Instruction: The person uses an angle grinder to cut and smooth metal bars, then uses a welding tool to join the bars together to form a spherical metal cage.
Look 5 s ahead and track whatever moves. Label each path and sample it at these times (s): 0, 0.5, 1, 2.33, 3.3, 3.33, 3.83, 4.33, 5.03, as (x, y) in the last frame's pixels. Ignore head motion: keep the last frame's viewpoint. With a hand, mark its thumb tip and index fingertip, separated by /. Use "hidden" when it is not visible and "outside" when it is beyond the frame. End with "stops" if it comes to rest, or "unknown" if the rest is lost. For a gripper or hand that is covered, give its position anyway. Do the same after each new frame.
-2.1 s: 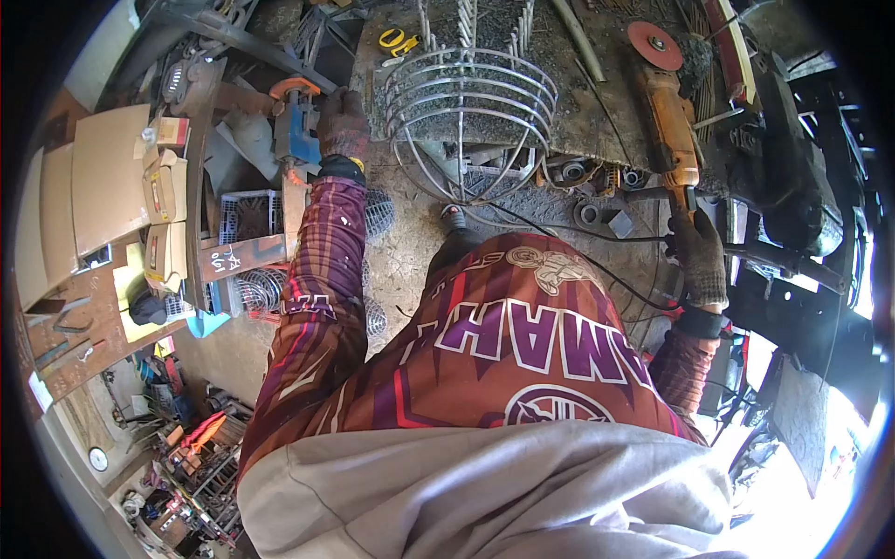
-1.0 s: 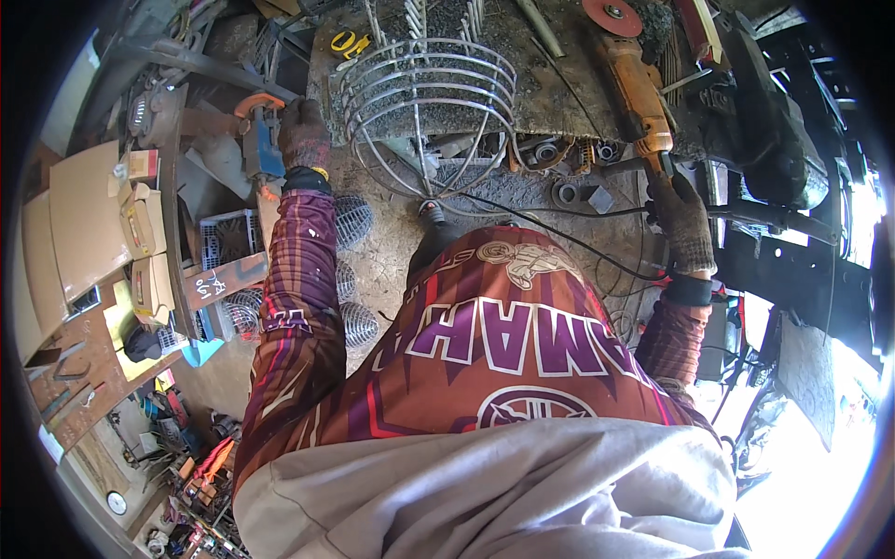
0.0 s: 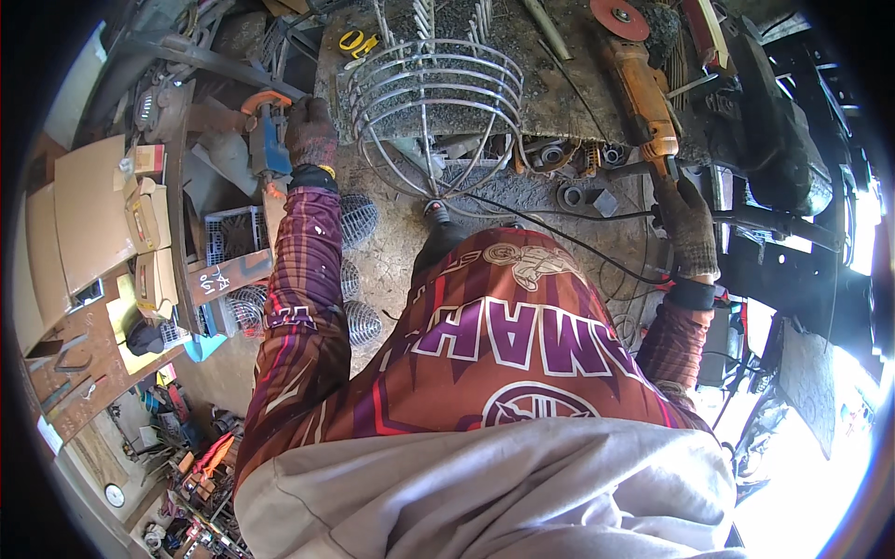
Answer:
orange angle grinder with red disc: (646, 95) (643, 95) (648, 96) (642, 92) (618, 123) (613, 128) (450, 278) (414, 294) (403, 282)
left hand: (317, 99)/(312, 98) (313, 103)/(307, 100) (317, 96)/(313, 95) (320, 101)/(314, 97) (314, 119)/(299, 98) (336, 145)/(325, 112) (379, 365)/(426, 335) (367, 357)/(414, 330) (353, 339)/(400, 316)
right hand: (661, 180)/(661, 177) (660, 175)/(659, 177) (662, 176)/(661, 179) (662, 172)/(663, 170) (595, 257)/(602, 240) (585, 266)/(597, 246) (401, 390)/(445, 369) (364, 377)/(397, 357) (346, 370)/(394, 350)

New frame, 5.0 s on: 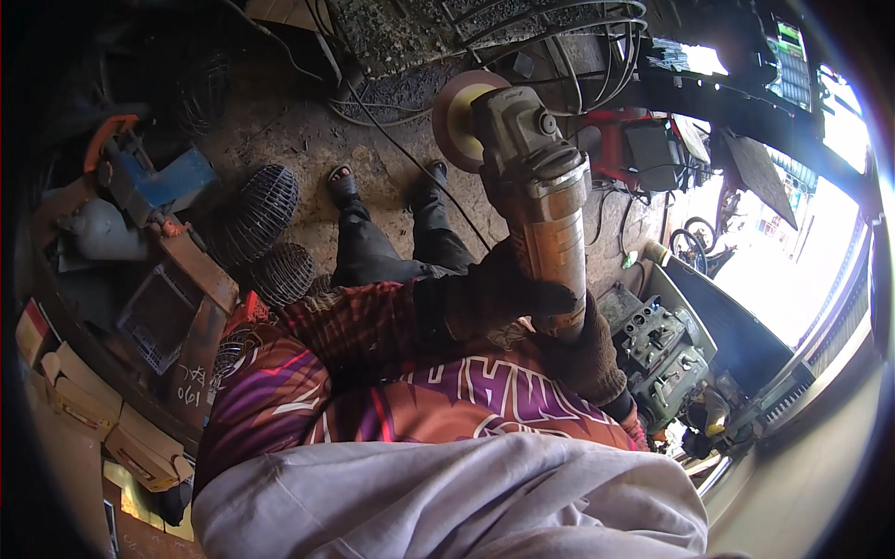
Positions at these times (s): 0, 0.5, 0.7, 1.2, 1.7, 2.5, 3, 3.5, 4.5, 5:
orange angle grinder with red disc: (544, 212) (540, 209) (538, 208) (534, 211) (535, 209) (533, 208) (531, 203) (532, 202) (531, 194) (503, 221)
left hand: (563, 303)/(574, 249) (560, 298)/(570, 248) (560, 300)/(570, 245) (557, 303)/(566, 246) (557, 301)/(564, 246) (556, 299)/(567, 246) (557, 300)/(565, 247) (557, 296)/(566, 245) (560, 286)/(564, 240) (547, 323)/(557, 249)
right hand: (526, 342)/(557, 287) (520, 339)/(551, 287) (520, 339)/(550, 286) (516, 340)/(547, 288) (517, 337)/(547, 285) (515, 338)/(545, 286) (514, 336)/(545, 280) (518, 335)/(550, 278) (512, 329)/(541, 277) (516, 337)/(543, 275)

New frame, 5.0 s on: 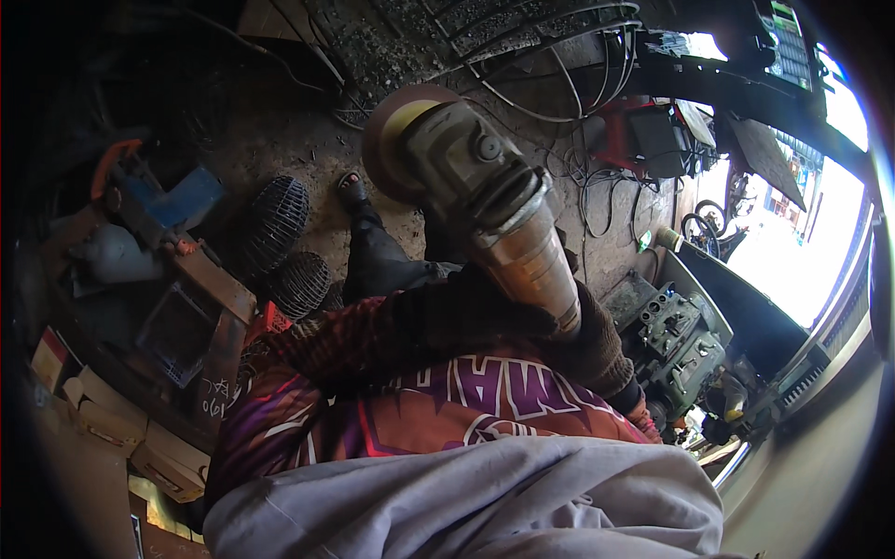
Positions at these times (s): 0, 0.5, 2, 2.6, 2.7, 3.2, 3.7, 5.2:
orange angle grinder with red disc: (509, 226) (568, 221) (639, 112) (639, 108) (637, 108) (635, 107) (633, 107) (639, 101)
left hand: (555, 324)/(562, 252) (604, 316)/(612, 259) (688, 157)/(666, 128) (688, 152)/(667, 125) (688, 153)/(667, 125) (686, 153)/(664, 123) (686, 153)/(665, 120) (689, 150)/(672, 121)
right hand: (528, 338)/(551, 276) (575, 317)/(591, 268) (669, 191)/(663, 150) (666, 186)/(662, 151) (665, 186)/(662, 150) (666, 185)/(661, 147) stops

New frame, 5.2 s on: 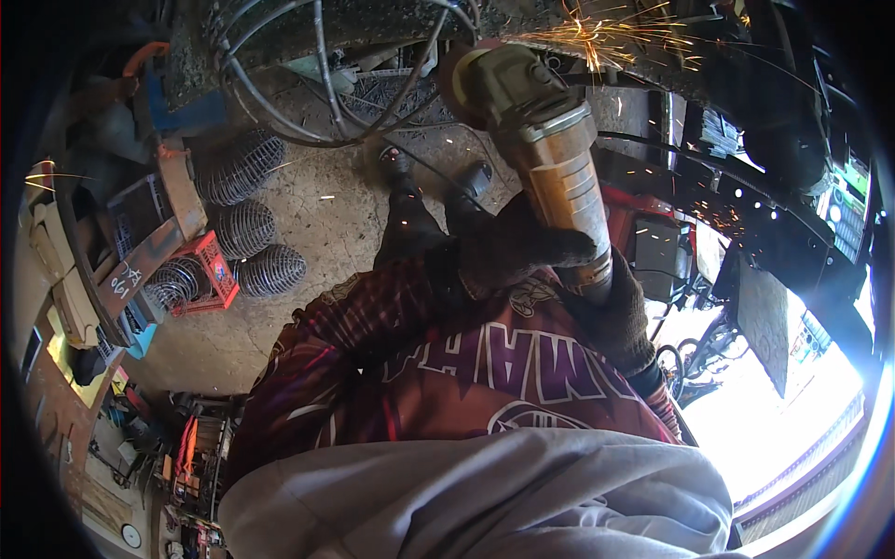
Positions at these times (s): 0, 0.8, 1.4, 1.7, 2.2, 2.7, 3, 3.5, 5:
orange angle grinder with red disc: (554, 165) (554, 174) (554, 169) (554, 170) (554, 171) (553, 170) (552, 170) (550, 169) (572, 172)
left hand: (589, 255)/(594, 206) (589, 258)/(591, 213) (585, 246)/(592, 208) (583, 250)/(587, 208) (587, 255)/(587, 208) (585, 252)/(589, 209) (586, 257)/(590, 206) (591, 259)/(595, 216) (608, 257)/(610, 214)

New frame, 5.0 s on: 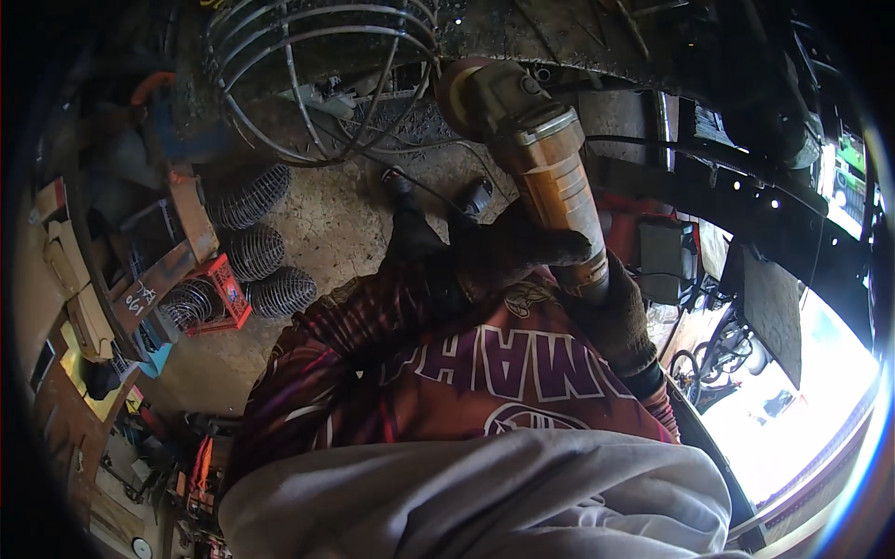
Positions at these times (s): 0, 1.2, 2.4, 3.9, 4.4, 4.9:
orange angle grinder with red disc: (548, 173) (532, 171) (525, 172) (525, 170) (559, 163) (652, 131)
left hand: (585, 251)/(588, 210) (566, 246)/(572, 207) (562, 243)/(568, 207) (554, 239)/(555, 209) (582, 244)/(590, 208) (673, 217)/(667, 167)
right hand: (558, 292)/(585, 243) (546, 292)/(572, 241) (544, 294)/(571, 241) (538, 290)/(569, 239) (551, 287)/(585, 233) (594, 271)/(613, 225)

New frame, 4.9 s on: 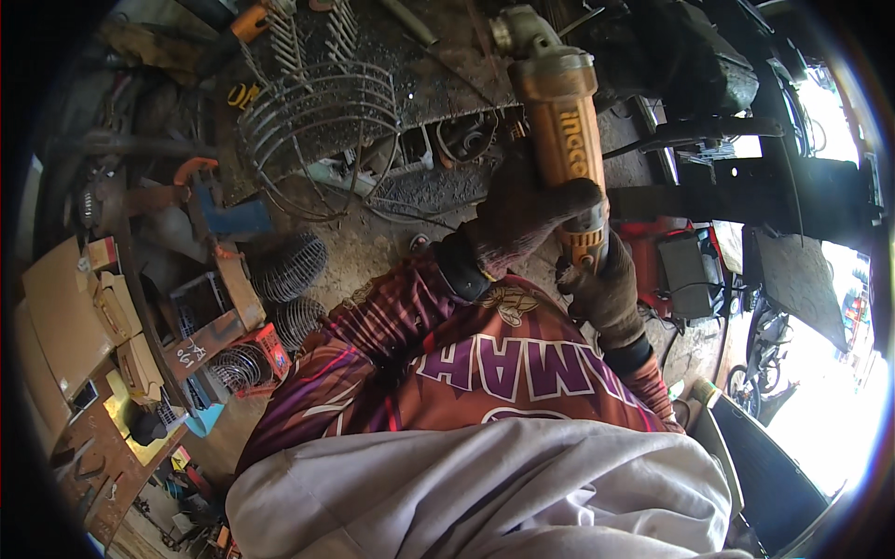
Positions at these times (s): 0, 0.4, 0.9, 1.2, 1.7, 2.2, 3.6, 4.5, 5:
orange angle grinder with red disc: (562, 129) (511, 76) (514, 50) (510, 42) (493, 33) stops
left hand: (595, 189)/(587, 153) (574, 124)/(553, 101) (431, 264)/(435, 242) (398, 303)/(397, 294) (387, 300)/(375, 285) (376, 285)/(369, 267) (477, 377)/(507, 335) (185, 440)/(188, 442) (221, 310)/(223, 289)
right hand: (563, 268)/(578, 227) (537, 221)/(549, 181) (529, 134)/(523, 133) (528, 121)/(528, 129) (524, 132)/(520, 128) (508, 129)/(505, 132) (461, 125)/(478, 87) (496, 114)/(497, 98) (463, 106)/(464, 80)

